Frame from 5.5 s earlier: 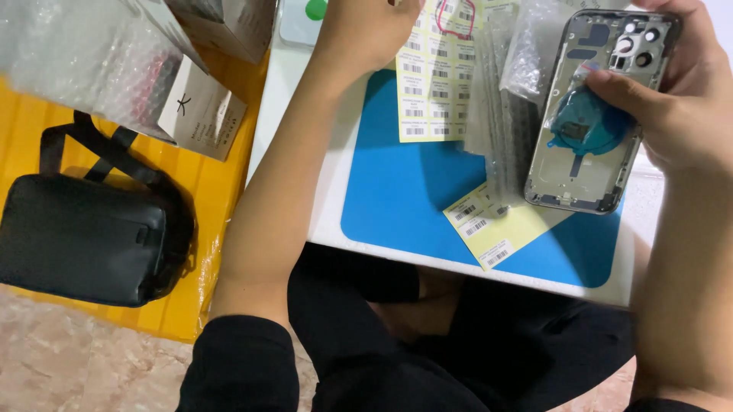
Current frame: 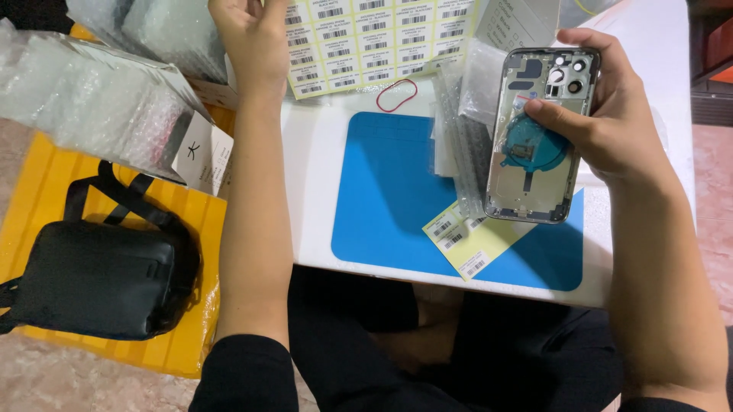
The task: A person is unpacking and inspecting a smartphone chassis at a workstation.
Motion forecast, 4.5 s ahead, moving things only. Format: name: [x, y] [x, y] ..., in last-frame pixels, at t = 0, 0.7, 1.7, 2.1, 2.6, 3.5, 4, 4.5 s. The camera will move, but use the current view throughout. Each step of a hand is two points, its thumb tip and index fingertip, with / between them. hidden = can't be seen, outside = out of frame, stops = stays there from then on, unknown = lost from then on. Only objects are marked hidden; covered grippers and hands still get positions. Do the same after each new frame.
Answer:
large yellow barcode label sheet: [376, 29] [372, 28] [366, 29] [351, 29] [344, 31] stops

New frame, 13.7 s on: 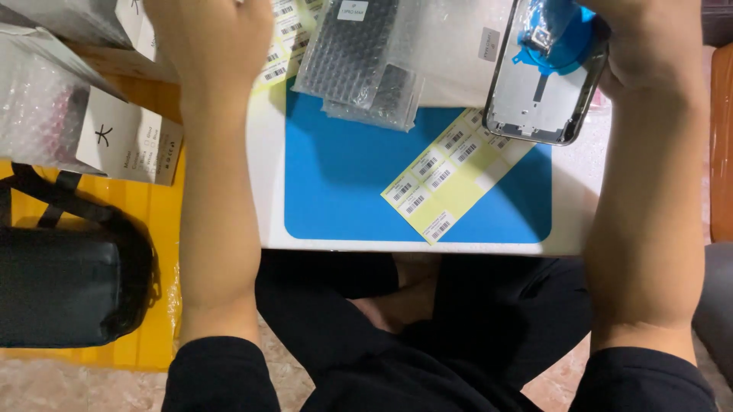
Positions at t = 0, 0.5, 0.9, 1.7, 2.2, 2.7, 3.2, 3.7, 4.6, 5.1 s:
smartphone chassis with small parts bag: hidden [531, 49] [530, 48] [506, 63] [477, 82] [463, 89] [466, 83] [460, 65] outside outside
large yellow barcode label sheet: [286, 29] [286, 29] [250, 23] [246, 11] [216, 2] stops
dark phone part in bubble wrap: [347, 48] [347, 48] [347, 48] [347, 48] [347, 48] [347, 48] [347, 48] [347, 48] [347, 48] [350, 13]

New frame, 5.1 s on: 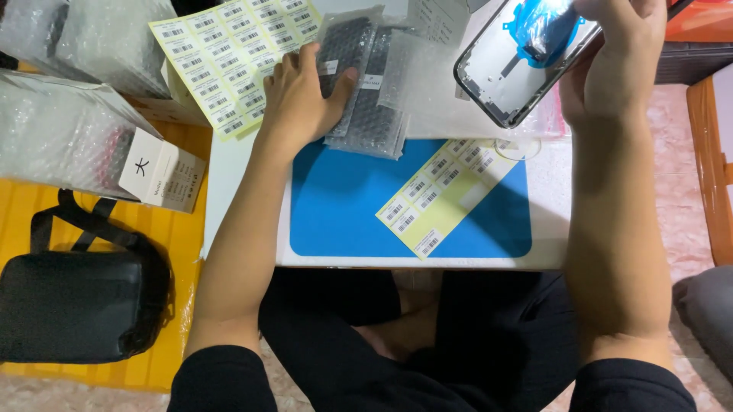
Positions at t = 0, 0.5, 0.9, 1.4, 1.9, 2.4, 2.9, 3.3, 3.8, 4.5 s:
smartphone chassis with small parts bag: [541, 34] [522, 47] [480, 78] [426, 109] [466, 84] [541, 65] [611, 47] [602, 49] [590, 45] [529, 63]
empty bubble wrap sleeve: [433, 78] [433, 78] [433, 78] [433, 78] [433, 78] [444, 86] [389, 29] [377, 56] stops
left hand: [355, 73]/[319, 43] [362, 74]/[329, 45] [369, 74]/[347, 50] [419, 115]/[408, 78] [397, 92]/[399, 70] [419, 134]/[439, 84] [333, 62]/[353, 31] [456, 168]/[475, 128] [456, 136]/[455, 127] [430, 154]/[445, 116]
right hand: [579, 8]/outside [557, 19]/outside [495, 56]/outside [440, 96]/[449, 22] [481, 56]/outside unknown

